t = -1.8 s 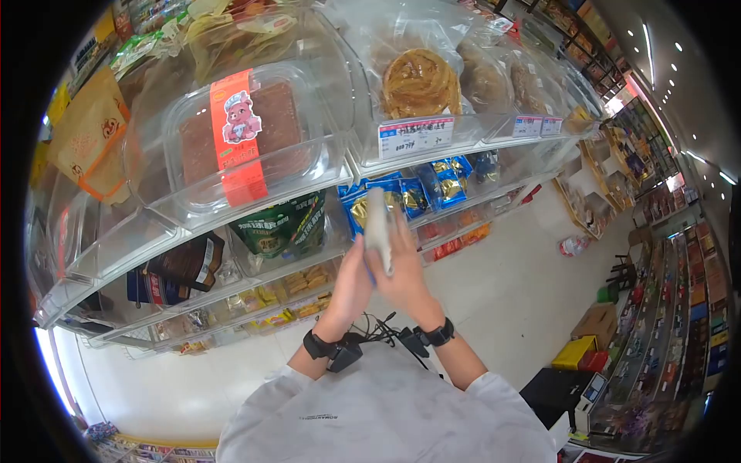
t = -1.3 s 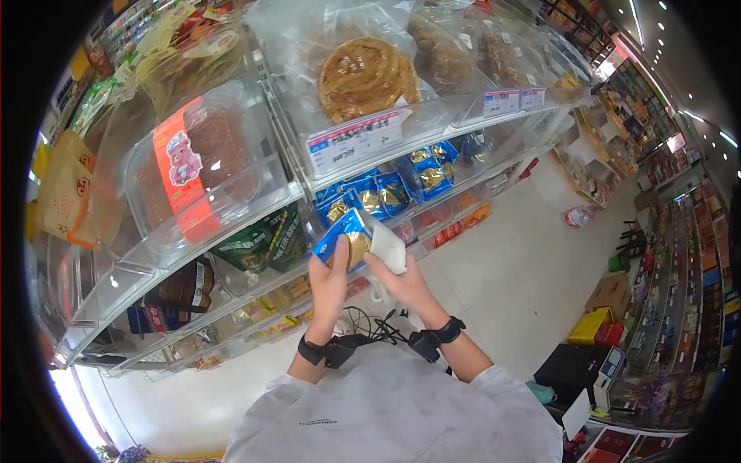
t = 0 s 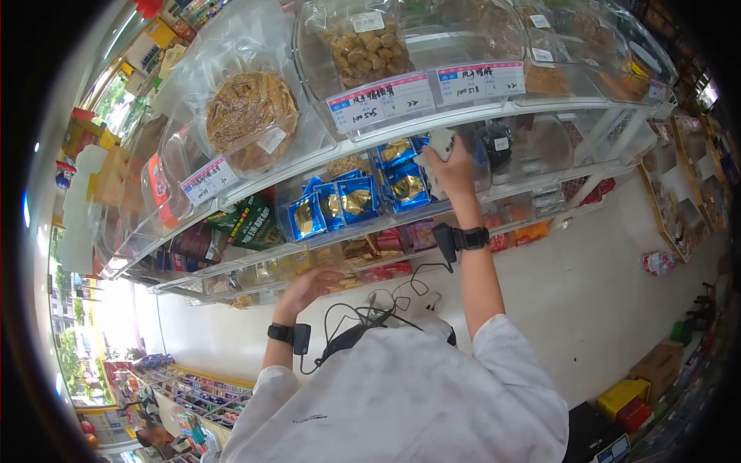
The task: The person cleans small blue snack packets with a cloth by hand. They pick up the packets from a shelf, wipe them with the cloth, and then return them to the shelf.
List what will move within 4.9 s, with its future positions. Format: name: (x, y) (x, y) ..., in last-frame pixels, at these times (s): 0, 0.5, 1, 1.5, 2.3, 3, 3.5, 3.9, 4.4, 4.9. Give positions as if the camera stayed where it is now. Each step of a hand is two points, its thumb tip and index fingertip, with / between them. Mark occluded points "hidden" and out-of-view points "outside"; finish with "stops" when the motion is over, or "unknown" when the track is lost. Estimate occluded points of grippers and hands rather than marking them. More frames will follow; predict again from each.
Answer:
white cleaning cloth: (438, 156) (469, 277) (405, 358) (394, 373) (393, 377) (390, 378) (388, 377) (384, 374) stops
bunch of blue and gold snack packets: hidden hidden hidden hidden (308, 229) (314, 230) (315, 235) (315, 236) (322, 242) (314, 260)
left hand: (323, 268)/(338, 269) (308, 256)/(312, 254) (310, 247)/(311, 243) (326, 232)/(324, 230) (324, 226)/(314, 216) (329, 226)/(321, 216) (328, 228)/(322, 219) (327, 228)/(319, 218) (327, 231)/(322, 222) (311, 253)/(309, 250)
right hand: (427, 151)/(442, 144) (487, 268)/(482, 261) (416, 354)/(421, 348) (401, 367)/(404, 365) (399, 373)/(400, 372) (395, 375)/(396, 374) (393, 373)/(395, 372) (390, 370)/(392, 370) (389, 371)/(392, 370) (386, 366)/(395, 361)

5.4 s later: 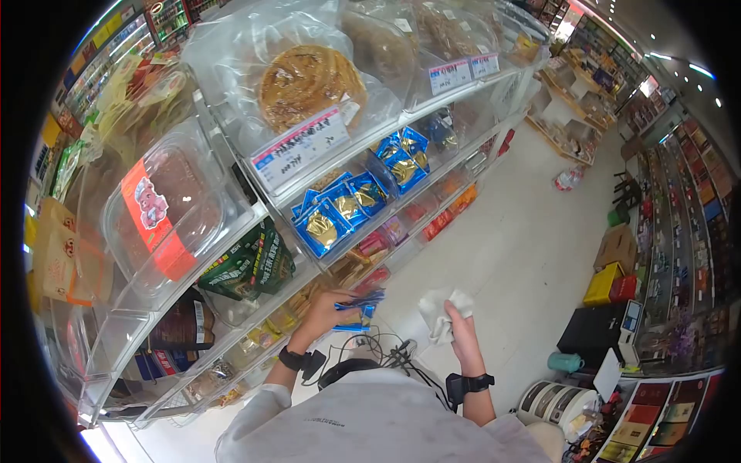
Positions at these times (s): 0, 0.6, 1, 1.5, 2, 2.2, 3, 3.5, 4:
white cleaning cloth: (443, 311) (450, 286) (517, 251) (535, 218) (529, 205) (537, 204) (500, 215) (512, 195) (505, 194)
bunch of blue and gold snack packets: (358, 310) (403, 282) (479, 249) (498, 224) (492, 203) (499, 199) (475, 193) (495, 201) (487, 205)
left hand: (359, 311)/(358, 300) (396, 279)/(395, 268) (475, 244)/(471, 237) (496, 221)/(490, 217) (495, 198)/(490, 192) (505, 204)/(495, 194) (470, 205)/(472, 199) (487, 198)/(491, 201) (483, 202)/(486, 207)
right hand: (449, 302)/(447, 294) (434, 274)/(425, 263) (501, 243)/(494, 237) (531, 212)/(521, 218) (513, 212)/(518, 193) (525, 198)/(520, 188) (498, 227)/(495, 197) (511, 204)/(504, 184) (509, 206)/(507, 182)

